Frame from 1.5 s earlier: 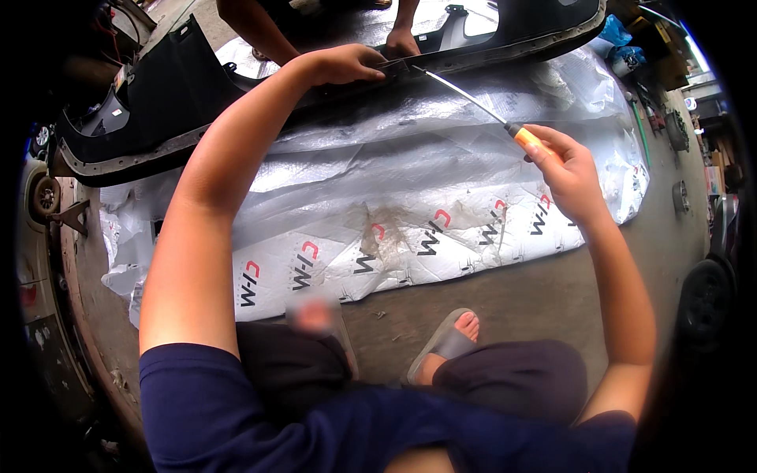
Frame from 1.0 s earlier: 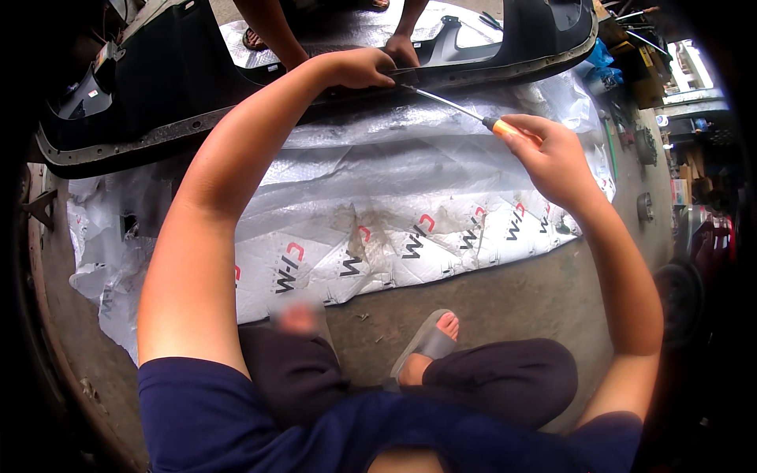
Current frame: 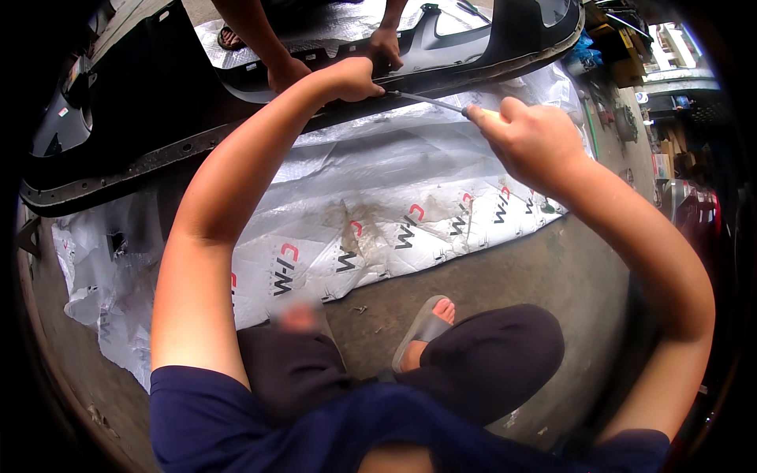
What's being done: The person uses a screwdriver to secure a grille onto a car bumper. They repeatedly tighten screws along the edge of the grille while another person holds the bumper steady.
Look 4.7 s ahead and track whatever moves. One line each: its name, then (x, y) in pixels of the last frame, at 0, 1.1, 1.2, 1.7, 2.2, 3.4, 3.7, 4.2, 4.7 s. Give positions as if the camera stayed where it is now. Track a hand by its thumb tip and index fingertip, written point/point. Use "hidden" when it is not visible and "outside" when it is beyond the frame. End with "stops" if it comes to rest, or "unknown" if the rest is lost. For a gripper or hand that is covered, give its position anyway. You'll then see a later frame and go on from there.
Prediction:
yellow-handled screwdriver: (455, 109) (424, 156) (423, 161) (451, 152) (429, 157) (453, 132) (448, 137) (458, 131) (451, 126)
black car bumper with grille: (319, 89) (323, 99) (322, 102) (330, 101) (315, 99) (312, 92) (314, 94) (306, 85) (311, 94)
left hand: (381, 95)/(360, 81) (373, 103)/(357, 98) (373, 106)/(357, 103) (378, 105)/(361, 102) (373, 103)/(355, 99) (379, 98)/(362, 94) (382, 99)/(366, 95) (381, 93)/(365, 87) (383, 100)/(367, 94)
right hand: (502, 136)/(478, 111) (436, 199)/(439, 176) (433, 194)/(434, 172) (475, 194)/(479, 169) (450, 178)/(436, 176) (476, 178)/(475, 154) (462, 173)/(461, 160) (470, 162)/(475, 157) (471, 129)/(457, 128)

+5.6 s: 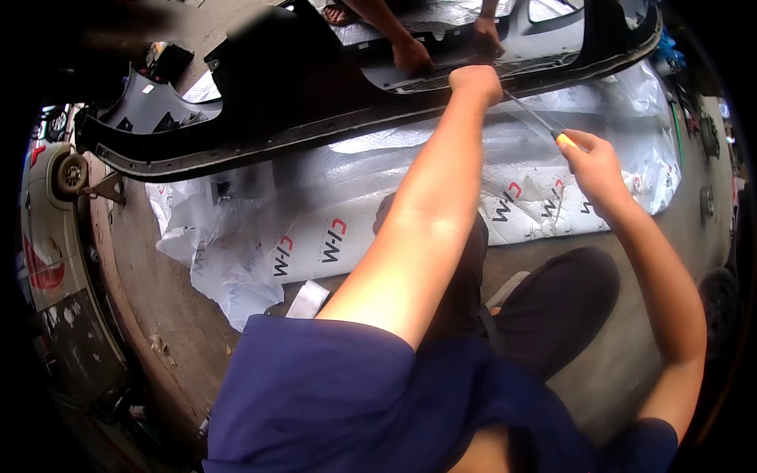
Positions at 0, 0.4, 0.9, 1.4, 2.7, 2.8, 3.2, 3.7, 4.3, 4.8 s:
black car bumper with grille: (408, 89) (408, 69) (415, 66) (421, 80) (429, 85) (431, 83) (425, 84) (429, 77) (430, 82) (436, 80)
left hand: (491, 91)/(484, 88) (484, 77)/(467, 67) (478, 73)/(463, 62) (484, 83)/(466, 72) (490, 96)/(476, 87) (492, 94)/(477, 85) (486, 90)/(474, 82) (492, 85)/(479, 77) (487, 88)/(483, 84) (503, 95)/(493, 85)
right hand: (568, 137)/(565, 130) (578, 140)/(570, 118) (569, 137)/(562, 143) (560, 155)/(554, 133) (574, 144)/(566, 146) (583, 142)/(583, 126) (564, 166)/(555, 142) (564, 166)/(573, 150) (568, 167)/(561, 141) (586, 159)/(586, 124)

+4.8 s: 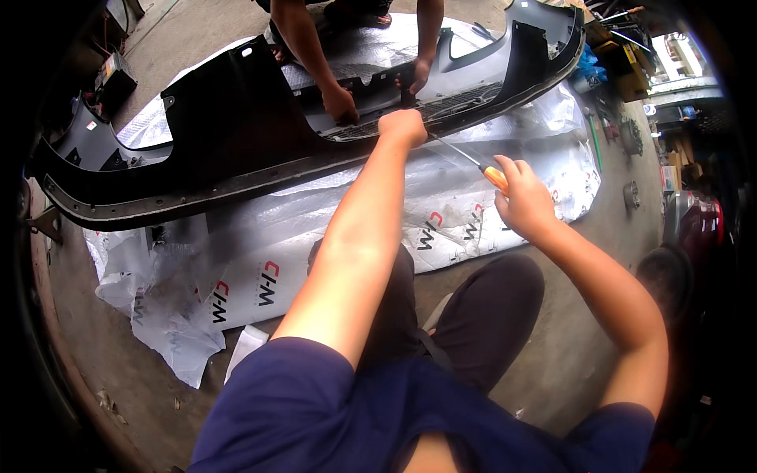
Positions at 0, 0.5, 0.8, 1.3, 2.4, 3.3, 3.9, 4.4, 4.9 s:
black car bumper with grille: (361, 124) (351, 124) (354, 123) (354, 126) (354, 129) (367, 130) (355, 129) (351, 111) (355, 110)
left hand: (422, 135)/(413, 127) (410, 122)/(407, 120) (415, 127)/(407, 122) (410, 129)/(408, 126) (415, 129)/(403, 121) (416, 129)/(404, 123) (416, 126)/(402, 120) (410, 120)/(394, 113) (406, 121)/(389, 114)
right hand: (500, 187)/(499, 157) (473, 181)/(466, 177) (498, 165)/(493, 162) (486, 184)/(475, 165) (494, 171)/(492, 172) (491, 163)/(491, 151) (487, 174)/(483, 172) (473, 170)/(476, 176) (467, 173)/(460, 178)

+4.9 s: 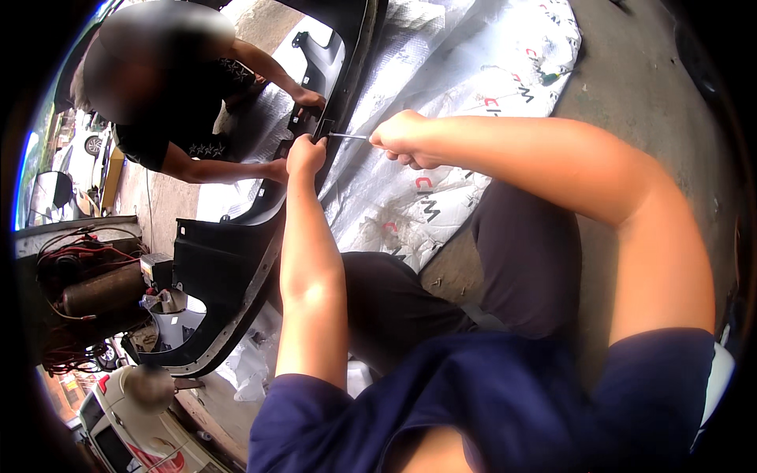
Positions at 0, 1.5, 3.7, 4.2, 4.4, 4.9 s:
yellow-handled screwdriver: (367, 138) (362, 130) (360, 137) (358, 149) (355, 153) (370, 166)
black car bumper with grille: (284, 171) (291, 173) (302, 182) (297, 185) (294, 194) (304, 185)
left hand: (322, 140)/(311, 146) (323, 141)/(326, 137) (331, 146)/(322, 148) (330, 147)/(319, 149) (328, 151)/(319, 151) (335, 160)/(333, 149)
right hand: (373, 144)/(378, 150) (386, 131)/(381, 130) (373, 126)/(379, 137) (376, 149)/(374, 145) (376, 151)/(379, 149) (404, 178)/(381, 163)

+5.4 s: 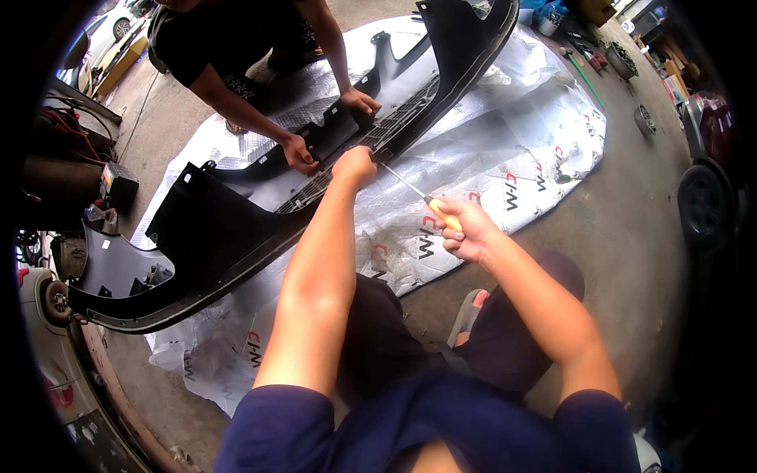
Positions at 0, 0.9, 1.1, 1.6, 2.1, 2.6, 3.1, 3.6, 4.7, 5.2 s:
yellow-handled screwdriver: (422, 196) (422, 212) (418, 205) (424, 213) (422, 218) (424, 212) (428, 211) (424, 213) (432, 208) (437, 213)
black car bumper with grille: (325, 171) (324, 177) (324, 180) (327, 183) (322, 187) (327, 184) (332, 178) (334, 179) (323, 178) (346, 174)
left hand: (372, 167)/(370, 160) (379, 174)/(372, 167) (373, 177)/(367, 169) (377, 181)/(372, 176) (376, 188)/(375, 186) (380, 182)/(381, 180) (386, 175)/(386, 176) (382, 178)/(383, 176) (389, 168)/(390, 171) (390, 169)/(392, 172)
right hand: (440, 203)/(430, 202) (428, 222)/(426, 208) (436, 222)/(432, 209) (428, 227)/(431, 210) (437, 241)/(437, 221) (439, 228)/(444, 224) (445, 226)/(438, 228) (437, 223)/(432, 228) (444, 228)/(449, 211) (442, 224)/(439, 213)

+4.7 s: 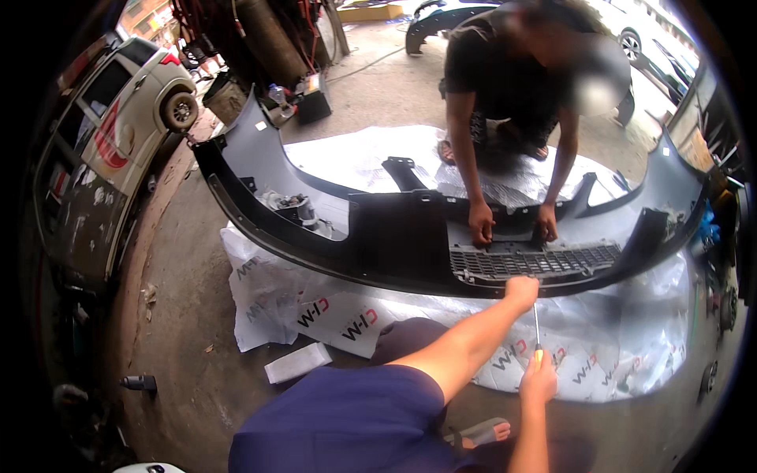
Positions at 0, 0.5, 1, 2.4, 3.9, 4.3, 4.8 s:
yellow-handled screwdriver: (538, 341) (539, 347) (529, 343) (526, 347) (511, 367) (509, 373) (501, 360)
black car bumper with grille: (485, 254) (502, 266) (489, 267) (491, 268) (486, 285) (485, 287) (481, 280)
left hand: (533, 288)/(531, 290) (533, 289)/(531, 292) (519, 292)/(520, 289) (518, 300)/(518, 292) (513, 321)/(513, 313) stops
right hand: (534, 361)/(546, 352) (535, 357)/(540, 348) (530, 357)/(524, 356) (521, 364)/(527, 356) (511, 377)/(502, 381) (499, 379)/(497, 385) (500, 371)/(493, 375)

